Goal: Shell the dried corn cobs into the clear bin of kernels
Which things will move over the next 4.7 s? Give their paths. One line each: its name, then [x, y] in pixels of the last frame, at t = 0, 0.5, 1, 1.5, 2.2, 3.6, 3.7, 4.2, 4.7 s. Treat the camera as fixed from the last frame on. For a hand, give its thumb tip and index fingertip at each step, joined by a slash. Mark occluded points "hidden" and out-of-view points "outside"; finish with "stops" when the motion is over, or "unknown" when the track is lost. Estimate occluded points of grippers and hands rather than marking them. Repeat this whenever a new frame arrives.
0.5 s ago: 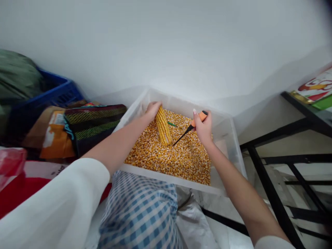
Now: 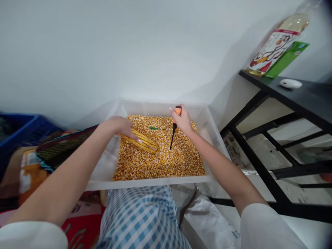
dried yellow corn cob: [142, 141] [153, 135] [165, 131] [165, 130] [164, 132] stops
orange and black screwdriver: [174, 127] [181, 118] [191, 113] [192, 118] [195, 139] [182, 123] [183, 124] [195, 135] [196, 142]
left hand: [136, 140]/[131, 133] [152, 143]/[149, 133] [164, 139]/[160, 131] [164, 138]/[161, 129] [163, 138]/[159, 131] [161, 140]/[160, 132] stops
right hand: [172, 108]/[176, 110] [185, 100]/[187, 101] [196, 96]/[196, 96] [197, 108]/[199, 109] [197, 143]/[202, 147] [186, 127]/[194, 122] [186, 127]/[194, 124] [197, 138]/[206, 141] [199, 146]/[205, 150]

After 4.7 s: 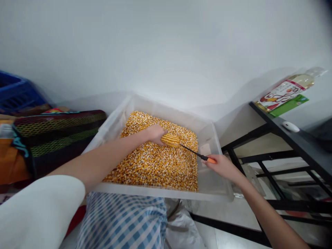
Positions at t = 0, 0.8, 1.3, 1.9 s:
orange and black screwdriver: [202, 157] [200, 160] [194, 162] [198, 139]
right hand: [205, 162]/[209, 167] [202, 165]/[202, 167] [196, 167]/[198, 170] [199, 144]/[207, 144]

